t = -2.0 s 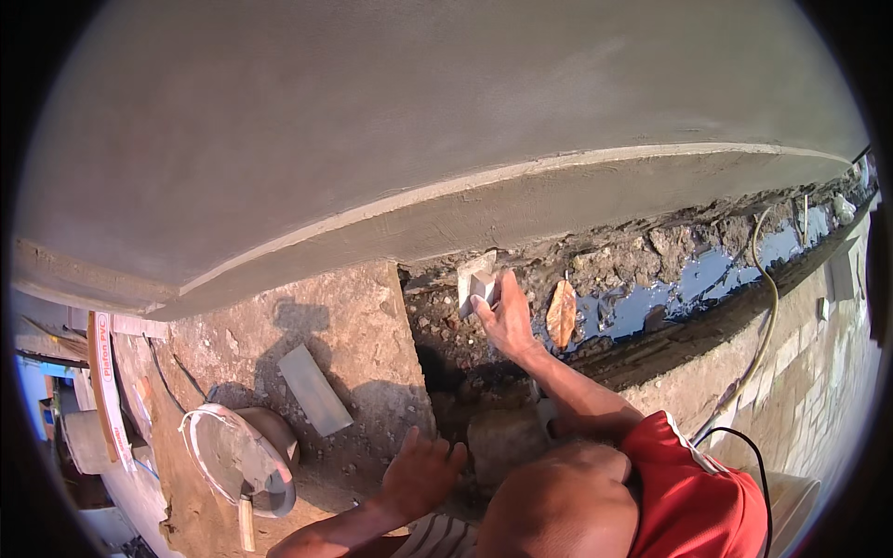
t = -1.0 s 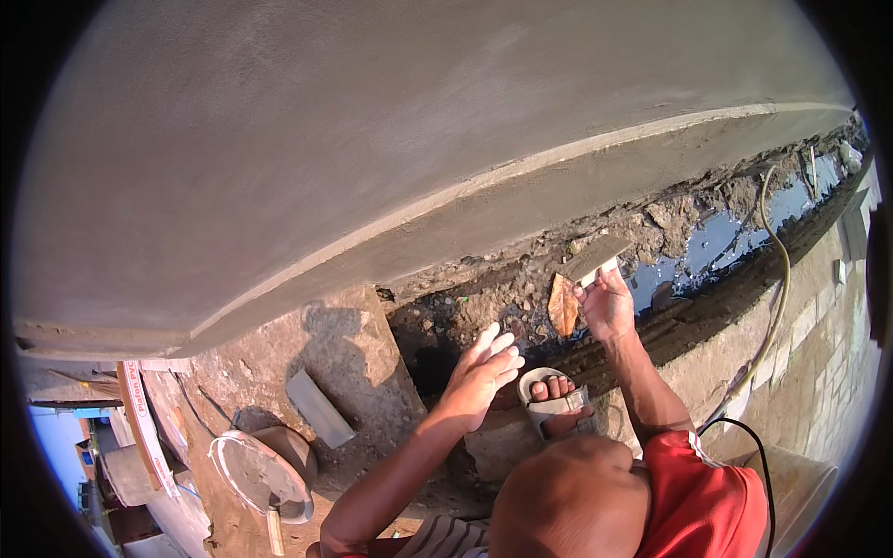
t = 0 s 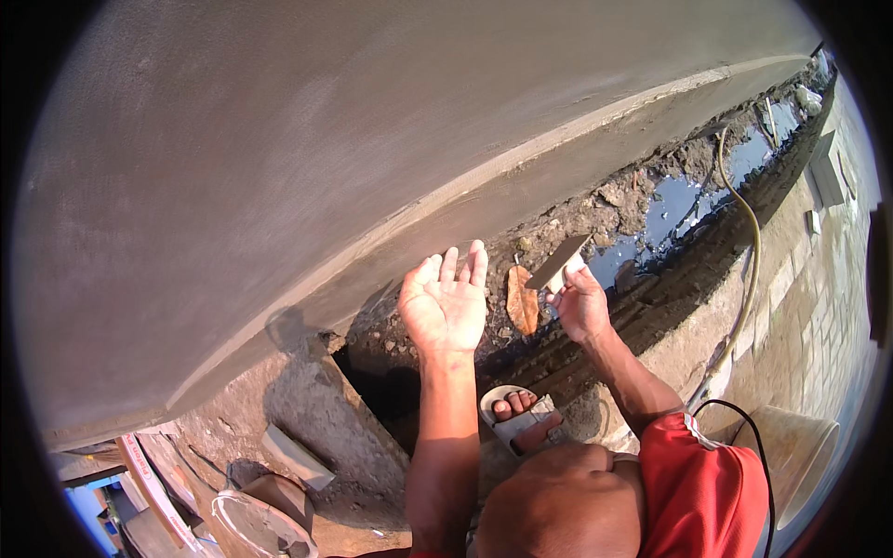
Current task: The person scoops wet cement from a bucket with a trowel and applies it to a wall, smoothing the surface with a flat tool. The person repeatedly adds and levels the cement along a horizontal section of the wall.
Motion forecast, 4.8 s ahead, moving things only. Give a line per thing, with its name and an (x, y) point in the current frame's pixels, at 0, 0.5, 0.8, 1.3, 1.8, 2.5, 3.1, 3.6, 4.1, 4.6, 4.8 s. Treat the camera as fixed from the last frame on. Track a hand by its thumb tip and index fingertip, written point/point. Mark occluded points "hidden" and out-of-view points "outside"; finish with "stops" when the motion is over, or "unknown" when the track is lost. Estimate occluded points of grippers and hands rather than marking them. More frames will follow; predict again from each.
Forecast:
small rectangular plastering float: (558, 264) (530, 286) (448, 335) (381, 428) (223, 417) (383, 448) (408, 466) (408, 463) (411, 470) (428, 445) (427, 449)
left hand: (424, 258)/(438, 252) (420, 353)/(421, 333) (420, 497)/(403, 469) outside outside outside/(392, 557) outside/(395, 540) (404, 552)/(385, 529) (328, 528)/(296, 501) (219, 387)/(257, 374) (226, 385)/(264, 371)
right hand: (569, 270)/(565, 260) (548, 295)/(524, 273) (460, 338)/(436, 332) (388, 434)/(369, 404) (222, 422)/(200, 400) (391, 451)/(374, 438) (416, 467)/(398, 453) (421, 466)/(404, 451) (426, 469)/(406, 456) (443, 445)/(425, 428) (450, 444)/(428, 429)

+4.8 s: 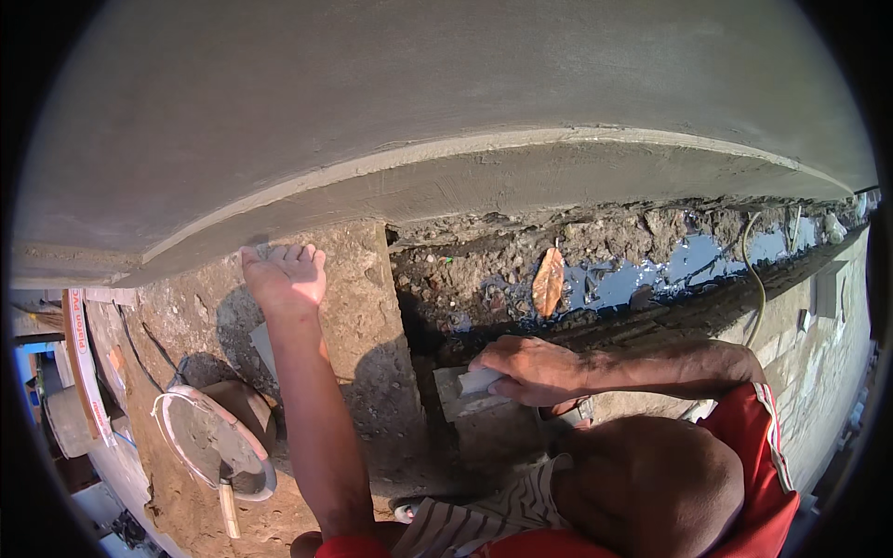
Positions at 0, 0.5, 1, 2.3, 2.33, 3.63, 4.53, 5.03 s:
small rectangular plastering float: (472, 389) (497, 370) (510, 313) (458, 418) (460, 426) (278, 551) (276, 529) (278, 528)
wooden-handled trowel: (226, 488) (226, 488) (226, 488) (226, 488) (226, 488) hidden (184, 427) (189, 433)
left hand: (242, 246)/(287, 249) (248, 232)/(291, 229) (344, 314)/(342, 294) (389, 425)/(419, 414) (391, 427)/(424, 418) outside/(272, 549) (282, 549)/(267, 517) (280, 545)/(264, 513)
right hand: (500, 390)/(480, 367) (525, 373)/(508, 351) (534, 313)/(507, 304) (465, 394)/(445, 399) (466, 401)/(449, 404) (241, 532)/(230, 550) (182, 440)/(173, 428) (175, 445)/(172, 421)

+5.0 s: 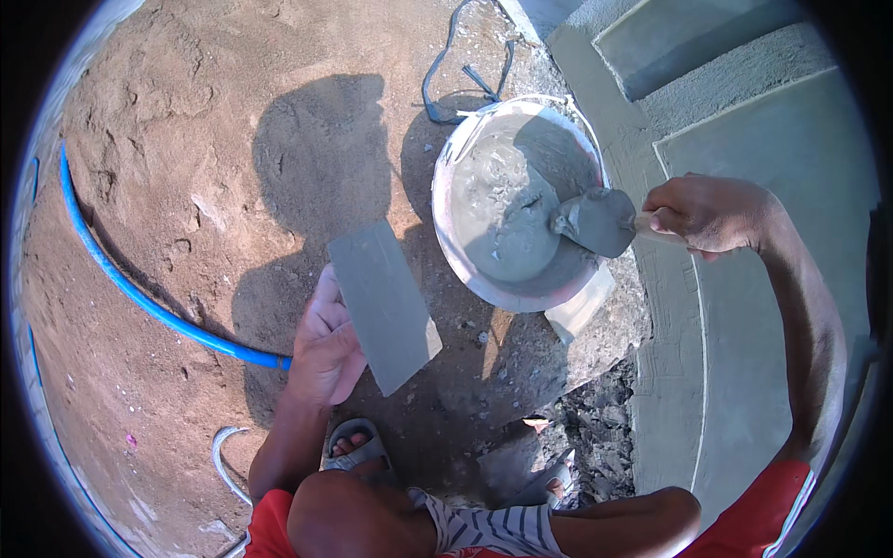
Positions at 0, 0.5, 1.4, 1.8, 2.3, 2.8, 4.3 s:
small rectangular plastering float: (382, 307) (385, 320) (533, 234) (548, 250) (517, 280) (622, 357) (624, 356)
wooden-handled trowel: (631, 223) (610, 224) (671, 262) (688, 281) (658, 264) (582, 255) (582, 255)
left hand: (359, 325)/(358, 251) (360, 336)/(359, 266) (530, 253)/(509, 190) (555, 266)/(542, 204) (509, 311)/(508, 248) (613, 377)/(630, 329) (621, 361)/(622, 345)
right hand: (654, 219)/(663, 223) (620, 224)/(630, 228) (697, 349)/(702, 295) (694, 369)/(712, 321) (689, 325)/(683, 284) (675, 325)/(672, 287) (583, 492)/(581, 482)

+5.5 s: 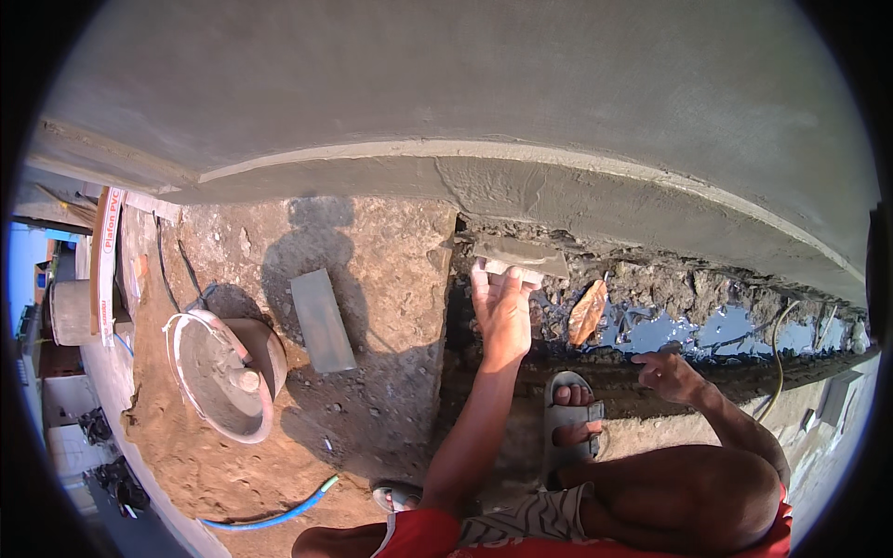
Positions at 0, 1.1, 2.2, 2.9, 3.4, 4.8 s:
small rectangular plastering float: (519, 261) (571, 233) (475, 190) (535, 234) (574, 170) (659, 249)
left hand: (515, 271)/(496, 249) (563, 251)/(529, 218) (470, 203)/(445, 187) (532, 244)/(514, 229) (562, 198)/(529, 167) (647, 272)/(606, 221)
right hand: (644, 380)/(637, 361) (653, 374)/(646, 358) (660, 376)/(654, 361) (661, 375)/(655, 360) (660, 377)/(655, 361) (651, 378)/(645, 361)

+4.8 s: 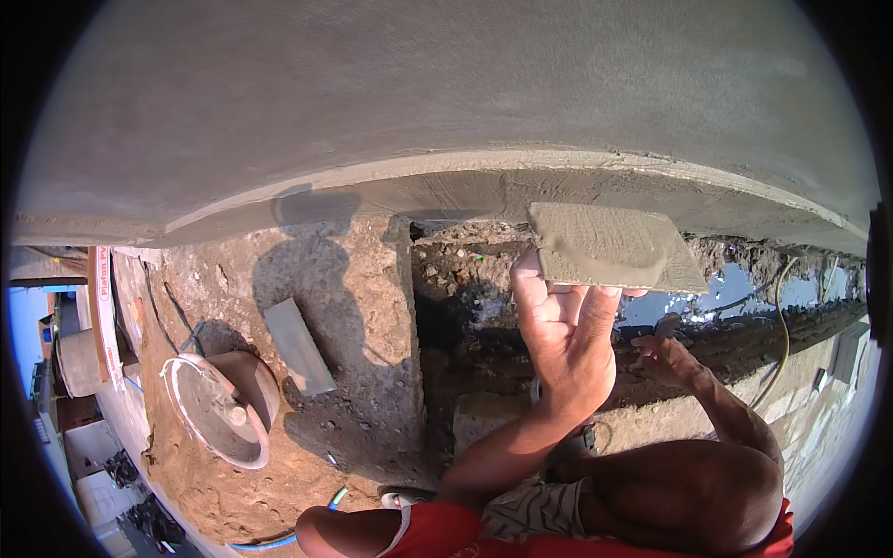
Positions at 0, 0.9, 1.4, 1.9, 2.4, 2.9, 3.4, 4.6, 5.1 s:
small rectangular plastering float: (614, 248) (513, 213) (499, 251) (467, 236) (471, 193) (537, 251) (548, 215) (594, 219) (646, 253)
left hand: (601, 277)/(548, 223) (508, 223)/(483, 208) (495, 263)/(472, 239) (460, 237)/(444, 226) (459, 237)/(415, 191) (530, 260)/(516, 250) (540, 225)/(514, 205) (591, 225)/(571, 219) (640, 275)/(609, 240)

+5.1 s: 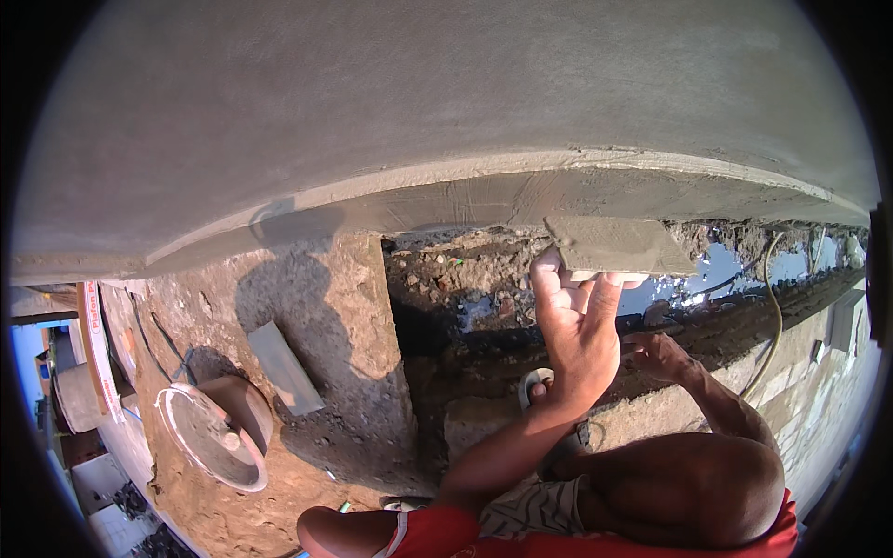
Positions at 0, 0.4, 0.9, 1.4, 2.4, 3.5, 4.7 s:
small rectangular plastering float: (617, 250) (530, 233) (633, 223) (496, 236) (560, 278) (571, 225) (554, 224)
left hand: (611, 273)/(576, 239) (531, 237)/(511, 229) (624, 258)/(565, 206) (494, 240)/(474, 230) (547, 292)/(531, 270) (557, 234)/(550, 221) (529, 350)/(514, 328)
right hand: (638, 357)/(631, 342) (649, 354)/(640, 338) (645, 354)/(636, 339) (649, 352)/(641, 339) (580, 316)/(569, 300) (584, 238)/(580, 234) (560, 236)/(558, 225)

